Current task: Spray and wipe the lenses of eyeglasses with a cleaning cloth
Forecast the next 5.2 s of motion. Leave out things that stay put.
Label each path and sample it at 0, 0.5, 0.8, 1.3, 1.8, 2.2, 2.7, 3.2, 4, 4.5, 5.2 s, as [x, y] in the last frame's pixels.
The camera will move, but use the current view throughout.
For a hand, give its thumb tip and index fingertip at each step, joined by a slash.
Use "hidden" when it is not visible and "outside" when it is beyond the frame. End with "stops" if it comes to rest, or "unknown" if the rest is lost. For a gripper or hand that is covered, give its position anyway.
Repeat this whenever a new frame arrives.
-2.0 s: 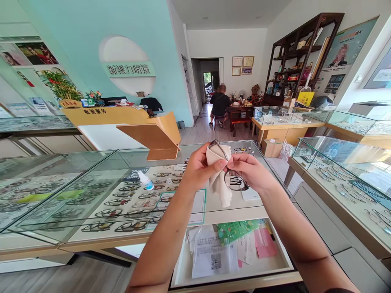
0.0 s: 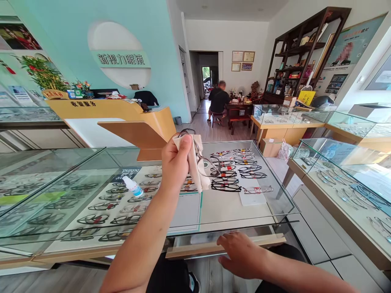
translucent brown eyeglasses: [201, 155] [215, 136] [224, 123] [224, 126] [222, 128] [233, 120] [230, 126] [222, 111] [223, 107] stops
beige cleaning cloth: [195, 160] [209, 137] [219, 130] [218, 128] [215, 127] [199, 117] [208, 123] [196, 119] [196, 118] [196, 120] [200, 122]
wood-fronted white drawer: [214, 244] [208, 217] hidden hidden hidden hidden hidden hidden hidden hidden hidden
left hand: [189, 135]/[188, 147] [208, 115]/[205, 129] [224, 109]/[218, 122] [226, 121]/[220, 126] [210, 109]/[209, 127] [215, 116]/[210, 112] [229, 132]/[222, 108] [217, 118]/[200, 102] [216, 117]/[202, 100] [214, 115]/[202, 102] [218, 115]/[206, 102]
right hand: [220, 261]/[219, 249] [222, 205]/[229, 212] [231, 127]/[230, 129] [226, 127]/[226, 138] [223, 126]/[220, 137] [235, 117]/[233, 129] [233, 122]/[232, 136] [248, 117]/[261, 89] [234, 117]/[242, 100] [235, 116]/[244, 102] [235, 118]/[246, 94]

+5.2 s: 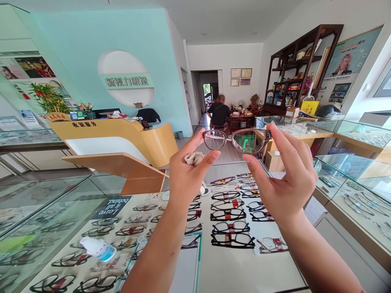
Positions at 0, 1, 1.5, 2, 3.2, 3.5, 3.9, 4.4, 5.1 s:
translucent brown eyeglasses: [233, 140] [226, 140] [223, 137] [225, 138] [224, 137] [224, 142] [226, 142] [228, 142] [227, 145]
beige cleaning cloth: [195, 160] [192, 174] [188, 165] [191, 165] [190, 160] [192, 172] [194, 163] [196, 162] [198, 167]
left hand: [221, 151]/[204, 130] [220, 156]/[188, 131] [215, 151]/[187, 128] [217, 151]/[190, 129] [216, 150]/[189, 124] [218, 157]/[183, 132] [221, 151]/[192, 129] [222, 151]/[197, 128] [220, 154]/[197, 142]
right hand: [249, 158]/[268, 125] [245, 154]/[254, 124] [245, 154]/[254, 123] [245, 154]/[250, 128] [262, 151]/[257, 128] [267, 142]/[255, 131] [267, 140]/[253, 136] [265, 139]/[253, 138] [262, 137]/[257, 144]

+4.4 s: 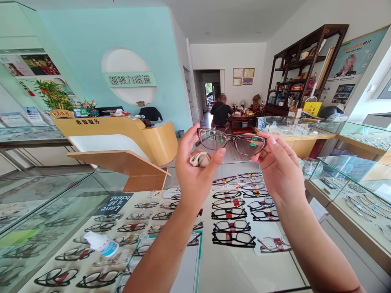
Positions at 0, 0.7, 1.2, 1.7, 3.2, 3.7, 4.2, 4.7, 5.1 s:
translucent brown eyeglasses: [232, 141] [232, 144] [228, 141] [239, 159] [283, 241] stops
beige cleaning cloth: [200, 160] [201, 165] [213, 182] [219, 203] hidden hidden hidden hidden [236, 226]
black eyeglasses with red tag: [265, 216] [265, 216] [265, 216] [265, 216] [265, 216] [265, 216] [265, 216] [269, 210] [246, 175]
left hand: [225, 149]/[201, 126] [224, 152]/[200, 140] [214, 141]/[208, 142] [231, 148]/[233, 159] unknown
right hand: [269, 138]/[257, 137] [266, 137]/[260, 143] [261, 143]/[252, 139] [233, 167]/[230, 148] [279, 230]/[276, 226] [292, 225]/[281, 223] [278, 211]/[273, 209] [280, 207]/[277, 204] [242, 179]/[243, 174]

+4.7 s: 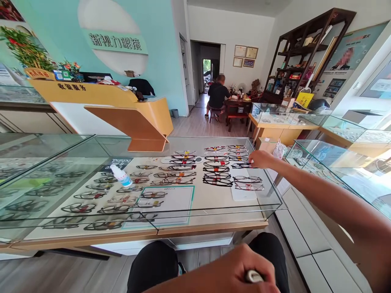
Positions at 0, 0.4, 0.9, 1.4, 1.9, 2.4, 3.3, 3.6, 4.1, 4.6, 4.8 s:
beige cleaning cloth: [253, 277] [217, 164] [220, 197] [216, 199] [216, 200] [209, 187] [201, 173] [202, 173] [200, 152] stops
black eyeglasses with red tag: [243, 165] [227, 129] [195, 125] [197, 126] [194, 132] [212, 135] [215, 149] [218, 153] [226, 164] [216, 144] [213, 145]
left hand: outside [232, 165]/[227, 169] [237, 181]/[232, 180] [236, 177]/[237, 180] [237, 180]/[237, 182] [229, 167]/[225, 170] [219, 156]/[214, 155] [221, 159]/[217, 158] [211, 151]/[209, 154] [212, 148]/[212, 150] [212, 148]/[210, 150]
right hand: [251, 164]/[250, 163] [224, 133]/[225, 131] [204, 128]/[195, 126] [206, 128]/[199, 130] [202, 133]/[195, 133] [219, 137]/[212, 137] [221, 157]/[214, 153] [220, 154]/[220, 157] [228, 162]/[228, 168] [220, 141]/[219, 148] [215, 143]/[216, 150]

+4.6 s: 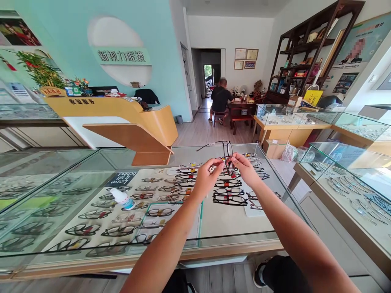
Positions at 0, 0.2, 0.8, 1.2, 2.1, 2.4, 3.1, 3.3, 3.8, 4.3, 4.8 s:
beige cleaning cloth: [211, 170] [210, 168] [207, 195] [157, 249] [72, 221] [81, 231] stops
black eyeglasses with red tag: [228, 159] [224, 160] [249, 164] [256, 165] [274, 148] [296, 164] [240, 157] [234, 166] [224, 173] [237, 167] [247, 161]
small white spray bottle: [122, 199] [122, 199] [122, 199] [122, 199] [122, 199] [120, 200] [209, 171] [204, 171] [215, 173] [223, 181] [157, 156]
left hand: [223, 163]/[223, 164] [223, 163]/[221, 164] [222, 163]/[218, 167] [174, 199]/[176, 201] [93, 194]/[98, 196] [129, 198]/[121, 196] [203, 156]/[214, 174] [195, 157]/[209, 178] [220, 171]/[217, 178] [233, 183]/[229, 183] [166, 158]/[162, 155]
right hand: [232, 156]/[231, 163] [227, 158]/[228, 165] [252, 167]/[250, 169] [255, 178]/[258, 177] [276, 164]/[281, 160] [295, 183]/[301, 183] [237, 165]/[238, 167] [233, 173]/[236, 175] [225, 182]/[227, 183] [236, 169]/[238, 173] [248, 162]/[250, 165]

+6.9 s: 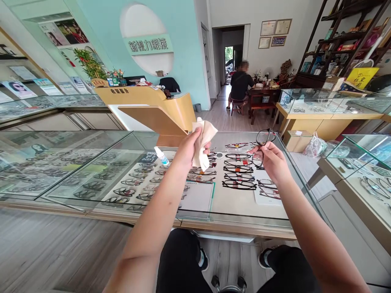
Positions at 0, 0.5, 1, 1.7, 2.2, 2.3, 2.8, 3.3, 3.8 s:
beige cleaning cloth: [203, 142] [227, 147] [240, 158] [240, 155] [243, 161] [245, 161] [238, 167] [236, 158] [243, 164]
black eyeglasses with red tag: [261, 146] [260, 147] [254, 150] [261, 146] [261, 147] [260, 146] [251, 152] [255, 153] [252, 153]
left hand: [203, 127]/[204, 132] [229, 140]/[228, 147] [237, 151]/[240, 156] [234, 151]/[239, 151] [239, 155]/[248, 154] [236, 156]/[248, 153] [241, 153]/[239, 152] [234, 153]/[232, 160] [245, 169]/[249, 170]
right hand: [261, 148]/[264, 151] [262, 148]/[263, 151] [257, 150]/[255, 153] [262, 146]/[263, 151] [261, 146]/[262, 151] [261, 146]/[262, 151] [253, 153]/[254, 157] [257, 154]/[256, 157] [252, 154]/[252, 159]

